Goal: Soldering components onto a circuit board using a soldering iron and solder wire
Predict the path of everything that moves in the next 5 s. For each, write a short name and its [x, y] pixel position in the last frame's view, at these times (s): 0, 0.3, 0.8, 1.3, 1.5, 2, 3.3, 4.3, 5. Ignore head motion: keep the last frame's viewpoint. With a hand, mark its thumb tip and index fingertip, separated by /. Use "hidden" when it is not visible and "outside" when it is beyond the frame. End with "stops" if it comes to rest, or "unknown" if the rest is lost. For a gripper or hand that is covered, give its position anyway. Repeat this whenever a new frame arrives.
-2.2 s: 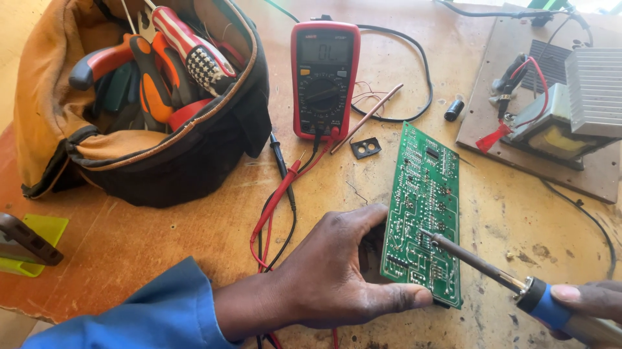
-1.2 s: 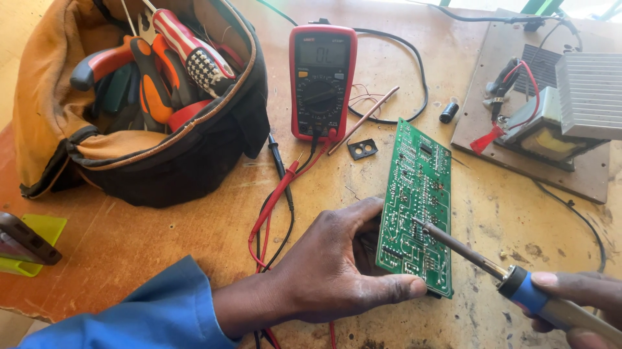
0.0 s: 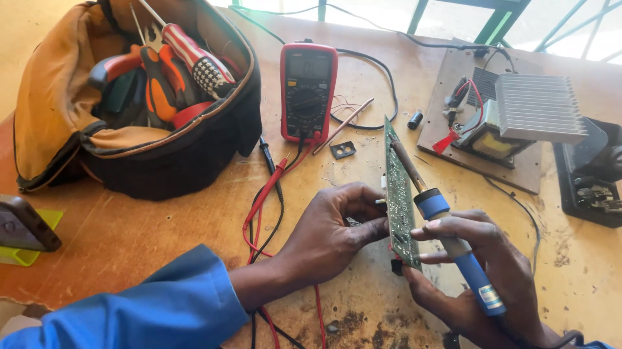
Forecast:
green circuit board: [399, 199] [399, 194] [385, 191] [415, 168] [420, 165] [377, 190] stops
blue-handled soldering iron: [437, 213] [438, 215] [458, 208] [480, 189] [501, 192] [484, 210] outside outside outside
small black capacitor: hidden hidden hidden [398, 245] [398, 242] [402, 242] outside hidden hidden
left hand: [397, 228]/[395, 213] [405, 229]/[392, 215] [393, 222]/[385, 206] [398, 254]/[395, 222] [402, 258]/[390, 224] [402, 255]/[372, 222] outside [621, 182]/outside [371, 159]/[353, 175]
right hand: [402, 272]/[437, 225] [404, 271]/[440, 225] [415, 259]/[460, 225] [436, 240]/[487, 202] [451, 240]/[506, 212] [440, 264]/[494, 231] outside outside outside

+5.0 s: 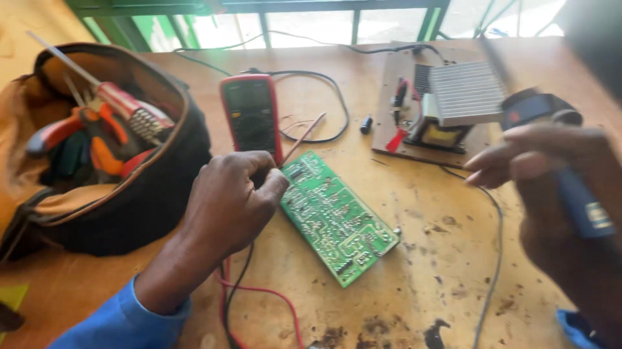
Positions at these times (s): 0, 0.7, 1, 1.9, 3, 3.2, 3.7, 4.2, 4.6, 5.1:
green circuit board: [335, 218] [328, 192] [343, 167] [317, 188] [288, 227] [278, 226] [253, 211] [186, 188] [189, 200] [284, 257]
blue-handled soldering iron: [554, 160] [375, 163] hidden hidden [342, 209] [337, 206] [356, 179] [335, 166] [315, 176] [386, 136]
coil of solder wire: hidden [294, 232] [294, 232] [294, 232] [294, 232] [294, 232] [294, 232] [294, 232] [294, 220] [330, 190]
left hand: [280, 178]/[267, 196] [266, 182]/[260, 177] [297, 184]/[295, 165] [277, 193]/[276, 198] [280, 207]/[288, 194] [268, 202]/[279, 192] [230, 167]/[254, 163] [173, 143]/[198, 144] [177, 157]/[199, 149] [277, 211]/[298, 201]
right hand: [530, 159]/[518, 142] [344, 242]/[366, 186] [411, 192]/[369, 158] [373, 220]/[329, 169] [290, 316]/[319, 246] [297, 301]/[319, 243] [341, 228]/[349, 208] [306, 239]/[327, 191] [291, 238]/[305, 207] [345, 194]/[380, 158]

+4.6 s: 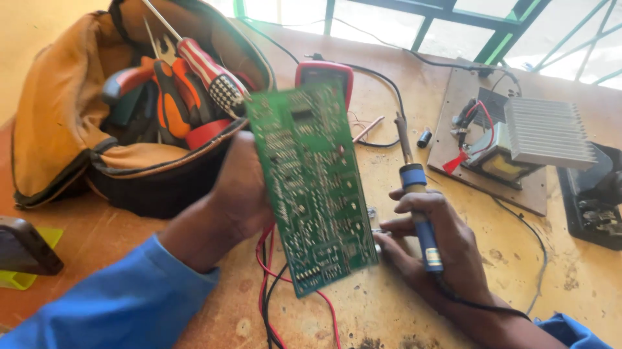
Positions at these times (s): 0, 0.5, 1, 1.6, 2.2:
green circuit board: [313, 186] [371, 256] [399, 271] [395, 274] [395, 274]
blue-handled soldering iron: [415, 182] [522, 159] [533, 175] [492, 194] [489, 198]
coil of solder wire: [374, 221] [428, 200] [438, 229] [404, 244] hidden
left hand: [299, 140]/[324, 137] [367, 209]/[387, 203] [344, 210]/[361, 207] [395, 209]/[406, 206] [409, 254]/[401, 250]
right hand: [375, 239]/[401, 211] [451, 208]/[512, 181] [467, 241]/[527, 202] [439, 259]/[498, 222] [434, 281]/[493, 229]

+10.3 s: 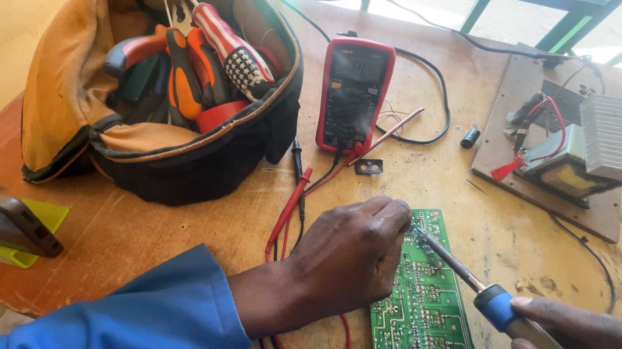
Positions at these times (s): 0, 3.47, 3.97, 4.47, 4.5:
blue-handled soldering iron: [497, 306] hidden [496, 295] [508, 292] [509, 291]
left hand: [402, 235]/[398, 235] [406, 225]/[401, 224] [403, 224]/[399, 224] [403, 220]/[400, 222] [400, 220]/[400, 222]

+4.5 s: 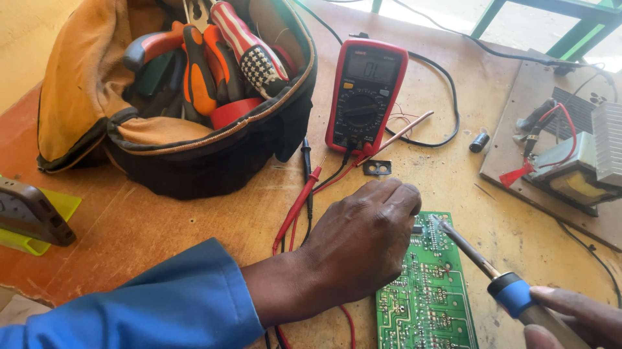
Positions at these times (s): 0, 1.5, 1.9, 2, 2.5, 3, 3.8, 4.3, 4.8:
green circuit board: [426, 291] [426, 291] [426, 291] [426, 291] [426, 291] [422, 296] [476, 309] [459, 294] [439, 268]
blue-handled soldering iron: [512, 295] hidden hidden hidden [543, 262] [516, 241] [564, 231] [553, 229] [502, 289]
left hand: [406, 220]/[406, 222] [404, 218]/[404, 214] [404, 218]/[405, 215] [406, 217]/[406, 215] [405, 204]/[401, 204] [361, 197]/[392, 182] [469, 262]/[481, 253] [453, 250]/[463, 249] [416, 226]/[416, 220]

